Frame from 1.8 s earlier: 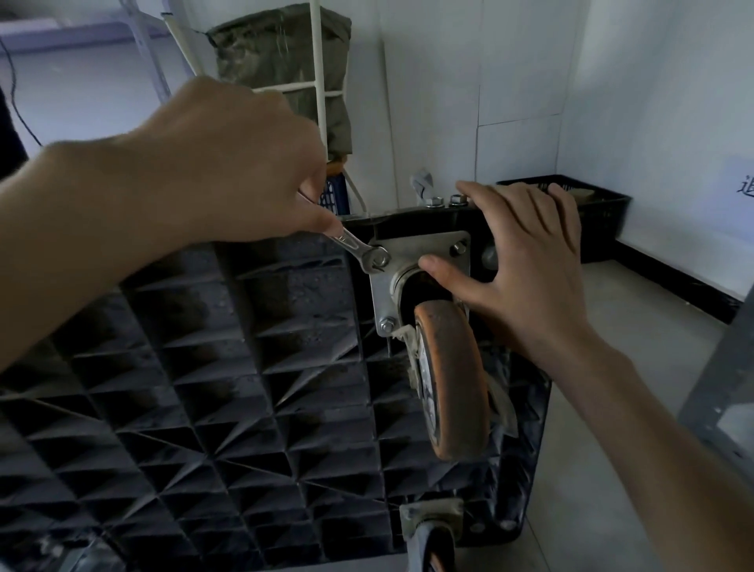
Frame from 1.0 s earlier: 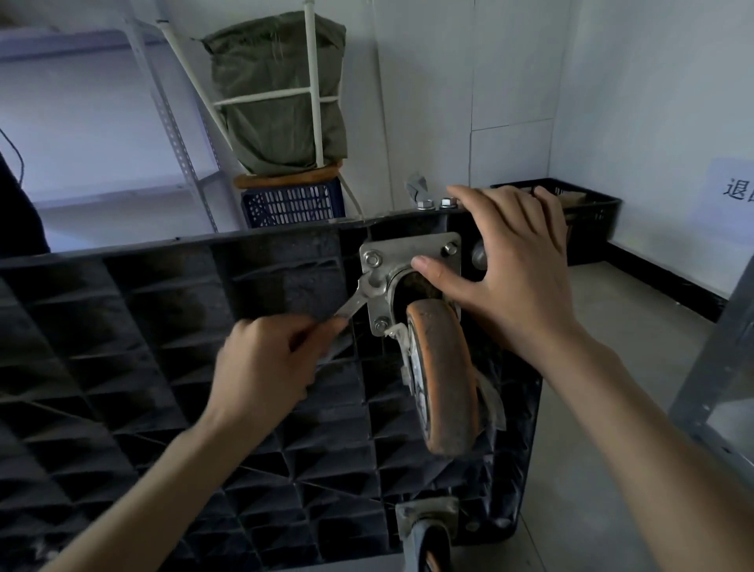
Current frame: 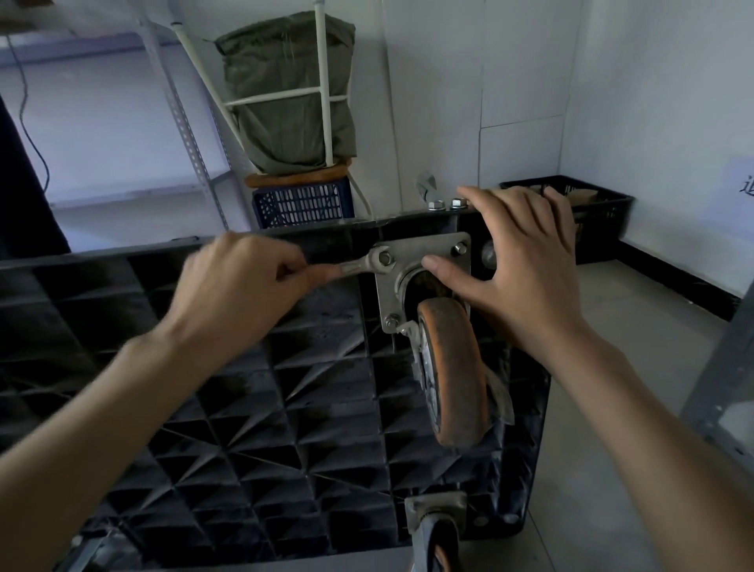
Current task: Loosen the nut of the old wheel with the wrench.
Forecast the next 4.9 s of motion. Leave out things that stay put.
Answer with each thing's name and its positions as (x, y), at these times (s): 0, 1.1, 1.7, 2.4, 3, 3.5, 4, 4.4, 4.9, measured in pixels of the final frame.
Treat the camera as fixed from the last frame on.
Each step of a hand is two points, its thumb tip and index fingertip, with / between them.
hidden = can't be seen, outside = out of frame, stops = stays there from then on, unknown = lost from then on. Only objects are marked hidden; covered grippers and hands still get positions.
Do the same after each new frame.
silver open-end wrench: (320, 274) (341, 350) (293, 351) (363, 522) outside outside outside stops
left hand: (338, 263)/(300, 288) (348, 329)/(340, 386) (307, 342)/(272, 382) (380, 469)/(347, 499) outside outside outside/(555, 559) (479, 477)/(463, 444) (367, 294)/(345, 252)
right hand: (431, 252)/(469, 190) (433, 252)/(469, 193) (434, 254)/(476, 179) (517, 337)/(558, 266) outside outside outside/(590, 565) (561, 483)/(567, 412) (527, 287)/(546, 210)

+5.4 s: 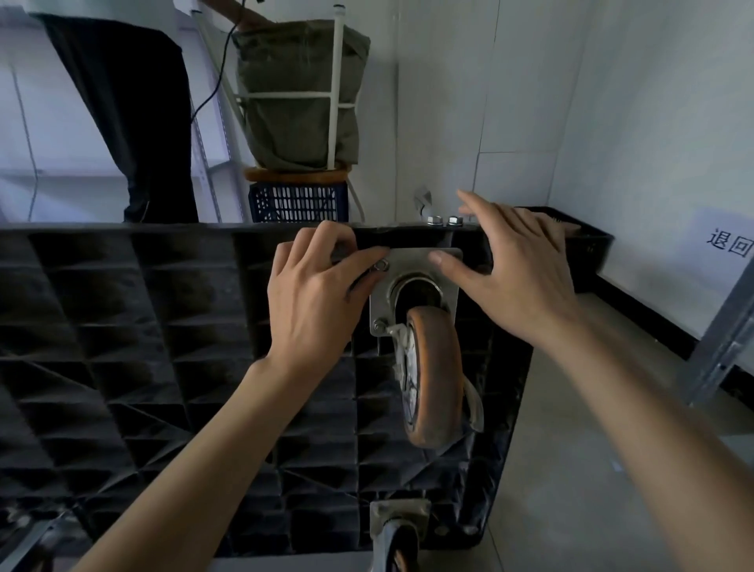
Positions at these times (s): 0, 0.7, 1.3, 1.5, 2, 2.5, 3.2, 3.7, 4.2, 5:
small steel hex nut: (382, 264) (380, 265) (381, 265) (381, 266) (380, 264) (380, 265) (379, 265) (380, 266) (380, 264) (419, 222)
left hand: (375, 263)/(373, 248) (381, 268)/(364, 253) (381, 271)/(362, 260) (382, 278)/(371, 259) (378, 276)/(361, 262) (381, 274)/(372, 249) (386, 272)/(370, 253) (378, 269)/(372, 255) (382, 268)/(370, 258) (421, 224)/(421, 207)

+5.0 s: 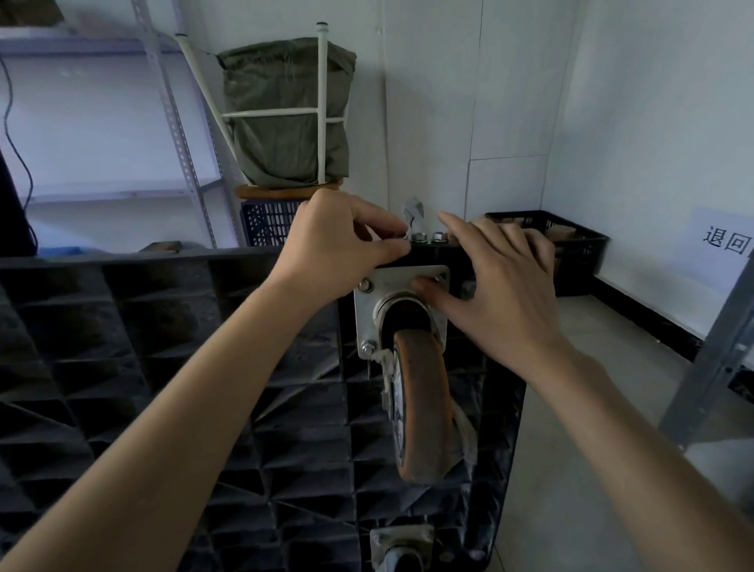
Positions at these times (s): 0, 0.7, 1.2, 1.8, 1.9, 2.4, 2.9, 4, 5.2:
silver open-end wrench: hidden hidden hidden outside outside outside outside (353, 491) (282, 345)
left hand: (405, 242)/(403, 224) (402, 251)/(398, 211) (544, 290)/(529, 226) (662, 522)/(629, 430) (633, 559)/(601, 471) outside outside (360, 470)/(362, 474) (333, 329)/(326, 335)
right hand: (417, 276)/(449, 214) (417, 278)/(447, 215) (491, 312)/(515, 233) (664, 531)/(678, 449) outside/(653, 494) outside outside (519, 419)/(549, 344) (441, 303)/(472, 223)

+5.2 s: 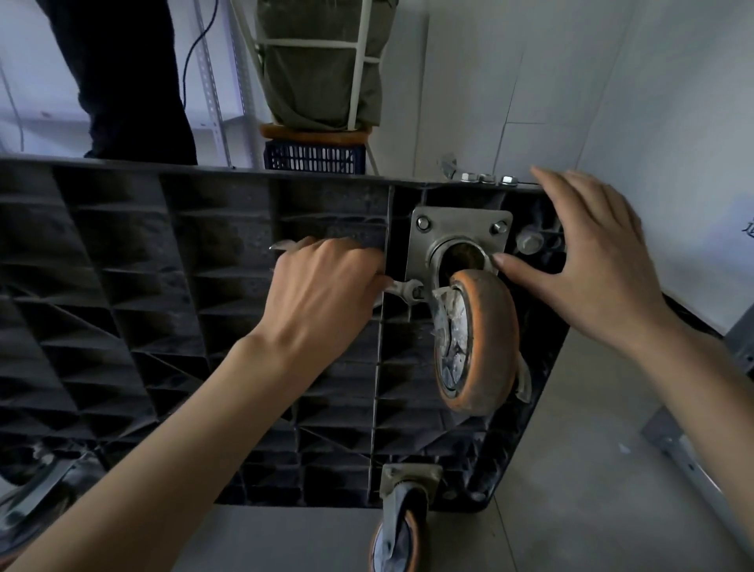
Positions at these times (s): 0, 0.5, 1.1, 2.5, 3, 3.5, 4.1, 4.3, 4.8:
silver open-end wrench: (348, 270) (360, 250) (354, 249) (346, 293) (375, 247) (377, 243) (357, 290) (404, 348) (396, 363)
left hand: (388, 265)/(378, 271) (390, 251)/(383, 250) (379, 258)/(367, 265) (375, 285)/(363, 288) (400, 239)/(387, 238) (401, 258)/(387, 241) (395, 281)/(369, 273) (410, 321)/(404, 351) (404, 325)/(407, 360)

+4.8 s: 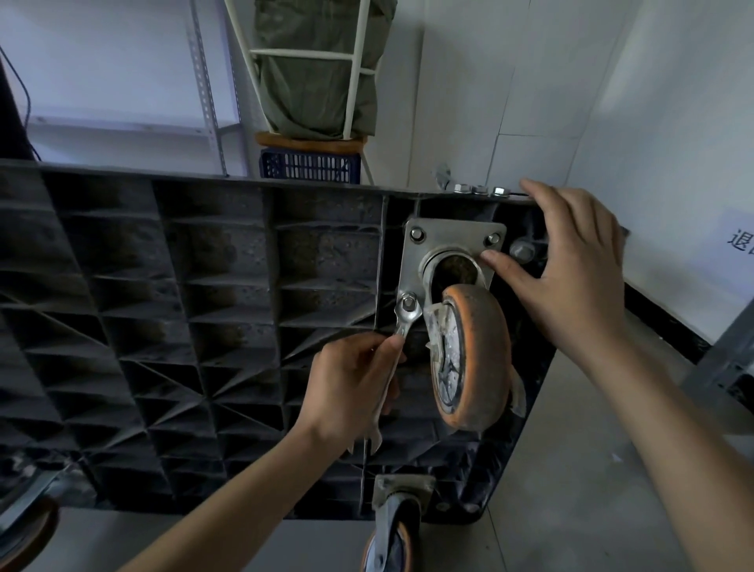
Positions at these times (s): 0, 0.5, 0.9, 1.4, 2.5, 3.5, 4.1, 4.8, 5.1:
silver open-end wrench: (389, 373) (353, 341) (334, 275) (362, 256) (355, 360) (350, 285) (374, 384) (344, 281) (353, 266)
left hand: (397, 334)/(400, 370) (378, 326)/(357, 342) (373, 267)/(352, 268) (395, 259)/(371, 241) (382, 337)/(366, 364) (400, 288)/(355, 273) (384, 352)/(374, 394) (395, 287)/(366, 280) (397, 272)/(372, 259)

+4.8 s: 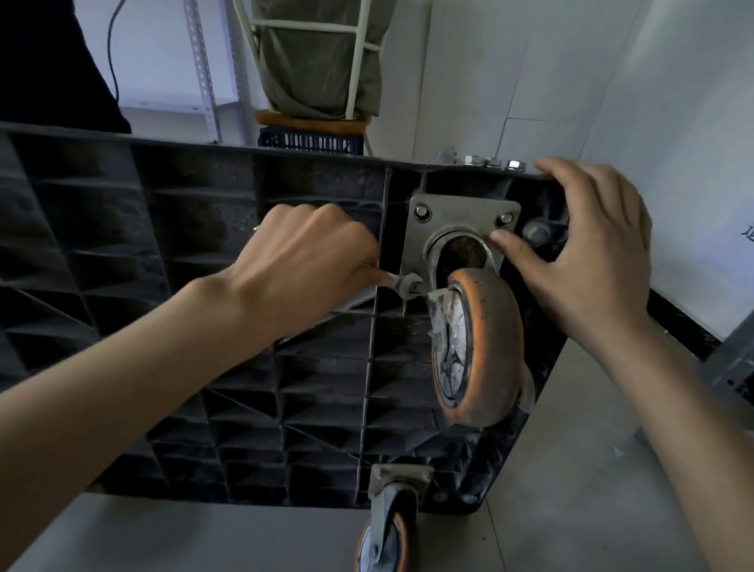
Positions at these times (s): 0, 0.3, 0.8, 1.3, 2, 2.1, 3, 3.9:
silver open-end wrench: (342, 261) (352, 245) (351, 252) (385, 371) (342, 291) (340, 275) (349, 253) (353, 334)
left hand: (397, 267)/(365, 260) (400, 252)/(372, 238) (401, 264)/(364, 236) (395, 334)/(393, 377) (385, 283)/(355, 287) (386, 272)/(352, 268) (396, 265)/(354, 242) (377, 311)/(358, 347)

